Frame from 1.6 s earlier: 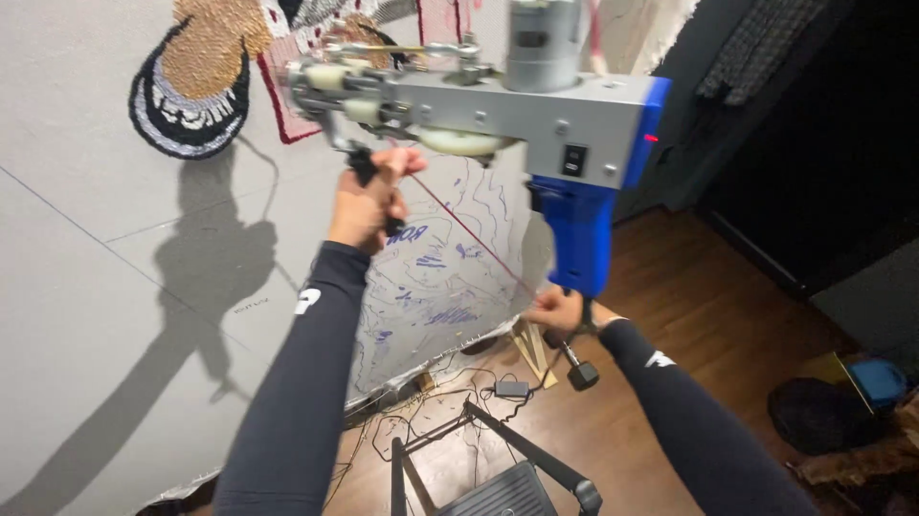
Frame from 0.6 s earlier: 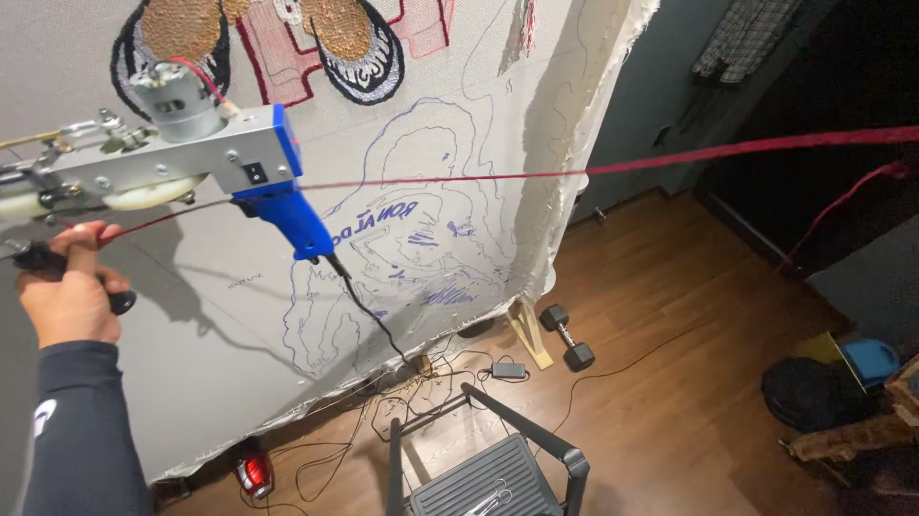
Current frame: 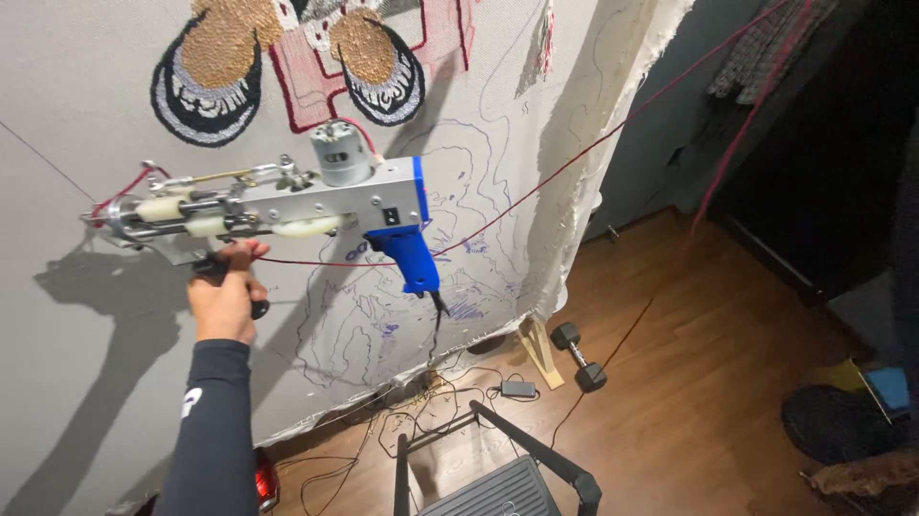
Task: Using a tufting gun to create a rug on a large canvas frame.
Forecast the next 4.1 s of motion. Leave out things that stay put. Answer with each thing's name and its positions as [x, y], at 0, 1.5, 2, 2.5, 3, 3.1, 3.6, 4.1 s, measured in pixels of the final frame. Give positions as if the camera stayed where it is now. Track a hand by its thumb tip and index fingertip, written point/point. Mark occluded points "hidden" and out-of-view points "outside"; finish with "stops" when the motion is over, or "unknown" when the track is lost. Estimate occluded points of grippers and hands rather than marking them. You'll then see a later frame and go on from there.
blue and silver tufting gun: [330, 208] [523, 193] [548, 177] [550, 170] [545, 162] [537, 156] [515, 138] [516, 147]
dark red yarn strand: [531, 192] [411, 277] [440, 255] [430, 261] [432, 254] [427, 253] [409, 249] [451, 230]
left hand: [241, 245]/[244, 250] [416, 196]/[416, 198] [451, 174]/[440, 182] [450, 174]/[440, 183] [445, 166]/[438, 177] [441, 162]/[437, 171] [424, 148]/[420, 159] [401, 150]/[392, 144]
right hand: outside/[783, 4] [528, 244]/[511, 250] [547, 241]/[527, 237] [546, 232]/[525, 230] [537, 220]/[516, 218] [528, 215]/[509, 213] [487, 192]/[475, 190] [483, 194]/[470, 193]

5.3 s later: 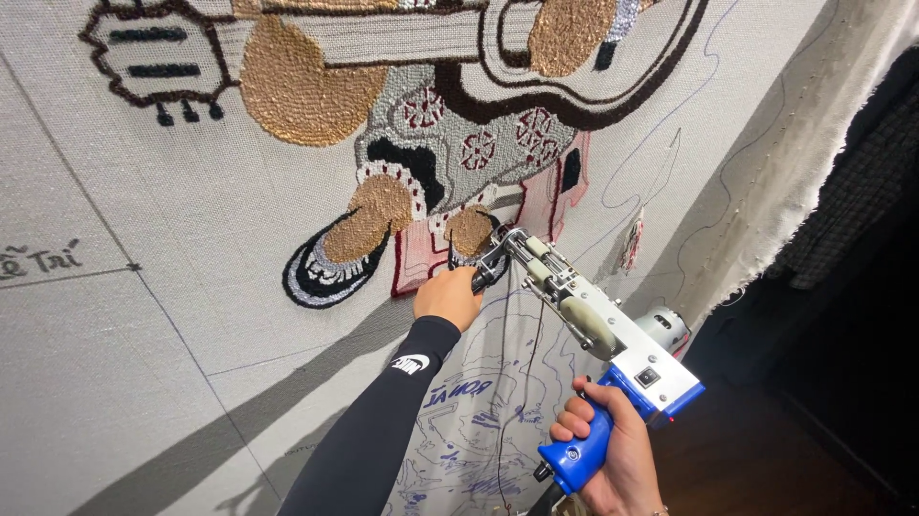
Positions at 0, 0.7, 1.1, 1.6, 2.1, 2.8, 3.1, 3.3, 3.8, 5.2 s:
blue and silver tufting gun: [609, 324] [612, 325] [613, 323] [615, 322] [613, 321] [598, 334] [596, 338] [591, 338] stops
dark red yarn strand: [530, 365] [525, 385] [517, 363] [518, 366] [520, 356] [530, 359] [545, 366] [519, 358] [527, 363] [518, 362]
left hand: [479, 293]/[474, 281] [481, 292]/[477, 278] [480, 291]/[477, 274] [483, 290]/[479, 276] [488, 293]/[484, 273] [489, 293]/[486, 275] [489, 291]/[486, 276] [493, 285]/[486, 277] [495, 280]/[486, 275] [491, 273]/[485, 263]
right hand: [590, 387]/[578, 383] [592, 387]/[580, 383] [591, 386]/[579, 382] [593, 386]/[580, 381] [589, 388]/[575, 380] [573, 396]/[574, 389] stops

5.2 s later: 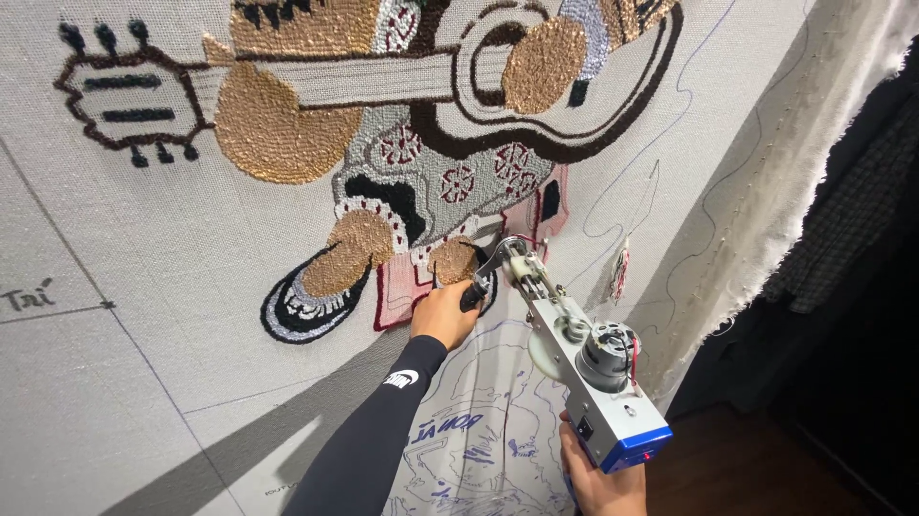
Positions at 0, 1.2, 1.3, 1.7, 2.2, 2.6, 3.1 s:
blue and silver tufting gun: [582, 363] [586, 353] [585, 353] [585, 352] [584, 350] [580, 328] [580, 333]
dark red yarn strand: [508, 394] [542, 403] [499, 396] [527, 392] [520, 396] [521, 379] [491, 373]
left hand: [480, 304]/[475, 294] [480, 297]/[478, 283] [481, 298]/[478, 283] [482, 293]/[478, 279] [486, 287]/[479, 279] [496, 285]/[488, 279] [493, 282]/[485, 277]
right hand: [563, 434]/[569, 415] [567, 427]/[574, 405] [567, 427]/[575, 405] [568, 425]/[574, 405] [569, 420]/[572, 404] [611, 426]/[611, 377] [610, 427]/[608, 375]

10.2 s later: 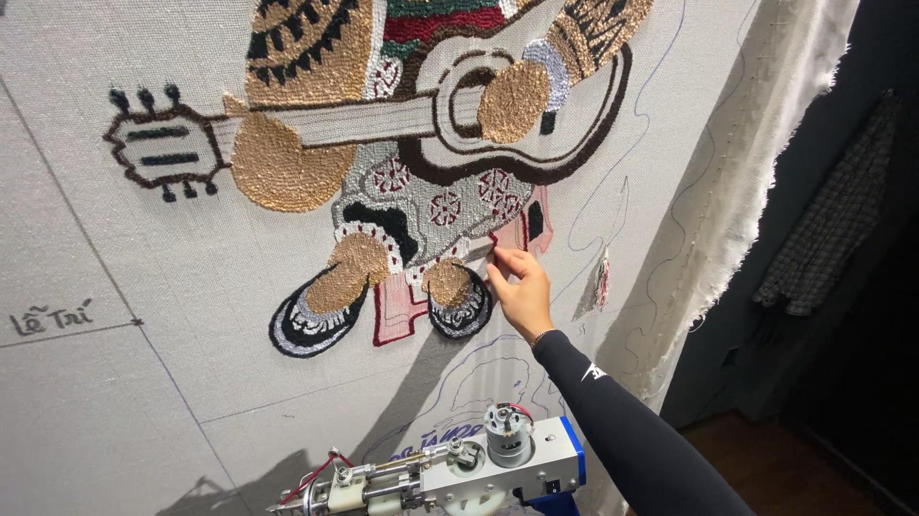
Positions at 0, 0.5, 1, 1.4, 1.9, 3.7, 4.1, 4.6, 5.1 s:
blue and silver tufting gun: hidden hidden [517, 459] [550, 505] outside outside [203, 492] [352, 451] [525, 442]
dark red yarn strand: hidden hidden [401, 507] outside outside outside outside outside outside
right hand: [494, 265]/[499, 253] [517, 294]/[512, 275] outside/[564, 488] outside outside [719, 495]/[694, 493] [916, 249]/[828, 254] [745, 265]/[739, 226] outside/[623, 499]

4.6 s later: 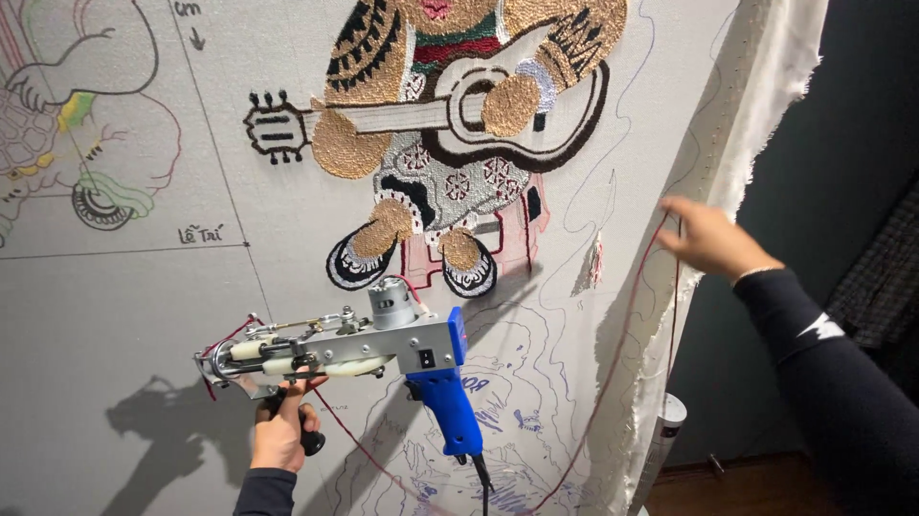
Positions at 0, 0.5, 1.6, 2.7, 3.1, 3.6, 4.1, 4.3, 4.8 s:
blue and silver tufting gun: [362, 347] [476, 351] [589, 376] [620, 368] [602, 361] [591, 366] [585, 370] stops
dark red yarn strand: [582, 444] [447, 437] [490, 449] [529, 413] [531, 400] stops
left hand: [299, 378]/[306, 381] [393, 367]/[397, 365] [495, 376]/[501, 383] [542, 355]/[544, 363] [536, 339]/[533, 341] [523, 344]/[505, 353] [517, 341]/[500, 352] stops
right hand: [660, 237]/[663, 211] [558, 411]/[539, 397] [621, 421]/[604, 432] [643, 405]/[632, 414] [614, 400]/[617, 398] [588, 399]/[596, 398] [580, 402]/[590, 399] [580, 402]/[590, 403] [582, 407]/[594, 396]

